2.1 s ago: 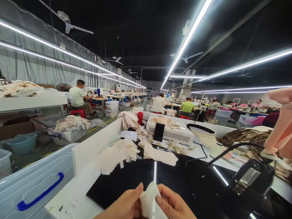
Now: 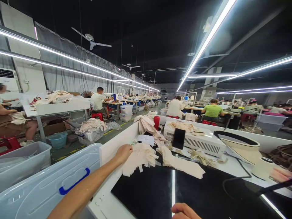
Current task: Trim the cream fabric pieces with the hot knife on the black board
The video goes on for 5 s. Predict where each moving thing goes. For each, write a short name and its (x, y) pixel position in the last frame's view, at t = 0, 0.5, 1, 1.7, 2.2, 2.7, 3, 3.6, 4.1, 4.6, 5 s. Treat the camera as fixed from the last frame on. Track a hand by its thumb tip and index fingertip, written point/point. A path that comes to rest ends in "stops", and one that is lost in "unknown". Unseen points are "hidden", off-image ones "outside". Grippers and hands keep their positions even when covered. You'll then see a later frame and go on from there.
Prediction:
cream fabric piece: (138, 156) (136, 156) (149, 168) outside outside (157, 208) (162, 199) (165, 204) (170, 212) (172, 216) (173, 216)
left hand: (135, 151)/(133, 147) (134, 145)/(132, 142) (151, 155)/(151, 161) (174, 198)/(169, 204) (172, 200)/(163, 207) (167, 191)/(159, 195) outside outside outside outside outside

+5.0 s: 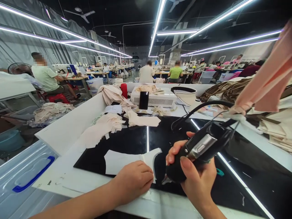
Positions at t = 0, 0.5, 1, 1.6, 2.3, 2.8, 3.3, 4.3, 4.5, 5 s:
cream fabric piece: (132, 161) (132, 159) (131, 159) (131, 159) (131, 160) (131, 161) (131, 161) (131, 160) (132, 160) (123, 163)
black hot knife: hidden (173, 141) (171, 139) (169, 142) (160, 141) (161, 141) (159, 140) (157, 143) (162, 147) (189, 125)
left hand: (152, 178)/(152, 183) (153, 180)/(154, 183) (153, 175)/(151, 177) (149, 177)/(155, 181) (152, 184)/(154, 179) (151, 184)/(153, 179) (151, 185)/(154, 179) (151, 184)/(156, 177) (149, 187)/(154, 179) (153, 176)/(156, 172)
right hand: (180, 152)/(189, 135) (171, 153)/(181, 136) (171, 153)/(180, 137) (171, 153)/(179, 138) (169, 152)/(178, 138) (170, 152)/(179, 138) (171, 149)/(180, 136) (166, 149)/(175, 137) (168, 156)/(176, 141) (180, 131)/(189, 124)

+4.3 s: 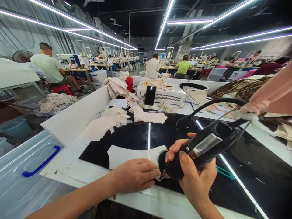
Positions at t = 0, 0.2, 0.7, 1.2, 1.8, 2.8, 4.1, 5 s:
cream fabric piece: (136, 156) (137, 156) (128, 159) (126, 157) stops
black hot knife: (202, 150) (207, 156) (215, 132) (205, 129) (209, 127) (206, 129) (207, 135) (206, 134)
left hand: (157, 182)/(162, 175) (155, 185)/(159, 177) (159, 174)/(163, 170) (161, 169)/(165, 161) (161, 168)/(163, 161) (160, 167)/(164, 160) (156, 164)/(160, 166) (153, 166)/(158, 170)
right hand: (179, 149)/(190, 137) (183, 157)/(192, 142) (195, 130)/(206, 123) (185, 130)/(195, 127) (188, 127)/(196, 125) (187, 128)/(196, 125) (186, 135)/(199, 126) (185, 133)/(198, 125)

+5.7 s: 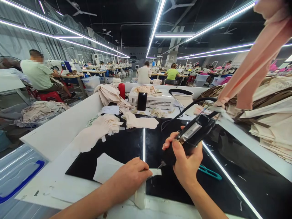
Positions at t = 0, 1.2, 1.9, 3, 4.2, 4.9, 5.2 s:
cream fabric piece: (119, 167) (118, 167) (118, 167) (123, 166) stops
black hot knife: (189, 137) (191, 140) (194, 143) (197, 150) (198, 160) (183, 147) (180, 144)
left hand: (144, 174)/(152, 176) (144, 175)/(152, 177) (145, 174)/(152, 177) (134, 178)/(146, 178) (152, 210)/(151, 183) (152, 217)/(152, 184) (152, 218)/(152, 185)
right hand: (171, 137)/(180, 131) (172, 140)/(181, 131) (174, 143)/(184, 133) (172, 151)/(186, 142) (170, 161)/(187, 150) (164, 147)/(175, 137) (164, 144)/(172, 136)

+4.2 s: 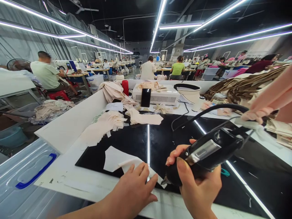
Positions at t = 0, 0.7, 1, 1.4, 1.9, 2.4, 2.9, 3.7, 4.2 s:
cream fabric piece: (129, 164) (129, 163) (129, 162) (129, 161) (130, 162) (129, 161) (130, 161) (149, 172) (148, 165)
black hot knife: (204, 154) (188, 141) (185, 138) (179, 136) (180, 140) (175, 135) (170, 133) (212, 150) (207, 147)
left hand: (156, 201)/(156, 176) (157, 207)/(157, 177) (156, 208)/(157, 178) (154, 201)/(156, 178) (151, 204)/(152, 178) (150, 204)/(151, 177) (150, 199)/(152, 177) (143, 179)/(145, 178) (157, 185)/(162, 191)
right hand: (175, 155)/(192, 144) (169, 141)/(179, 132) (168, 138)/(177, 130) (163, 138)/(170, 132) (162, 141)/(173, 132) (158, 135)/(168, 127) (155, 135)/(163, 129) (189, 150)/(198, 139) (185, 147)/(196, 136)

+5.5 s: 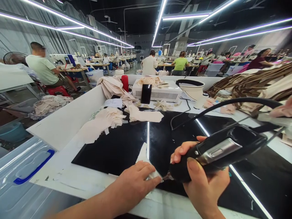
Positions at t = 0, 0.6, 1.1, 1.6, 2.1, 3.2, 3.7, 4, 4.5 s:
cream fabric piece: (146, 165) (147, 164) (146, 164) (141, 188) (140, 189) (139, 191) (138, 190) stops
black hot knife: (216, 154) (203, 145) (194, 140) (196, 143) (197, 143) (196, 142) (190, 140) (187, 137) (183, 137)
left hand: (152, 180)/(161, 178) (152, 179)/(162, 179) (152, 180)/(161, 179) (152, 178)/(152, 173) (145, 173)/(151, 169) (144, 179)/(150, 174) (144, 178)/(150, 173) (145, 178)/(151, 173) (144, 172)/(147, 168)
right hand: (186, 153)/(198, 140) (178, 144)/(189, 133) (172, 140)/(183, 129) (172, 144)/(184, 132) (172, 145)/(184, 133) (171, 144)/(184, 132) (166, 142)/(179, 131) (165, 138)/(177, 128) (162, 139)/(175, 129)

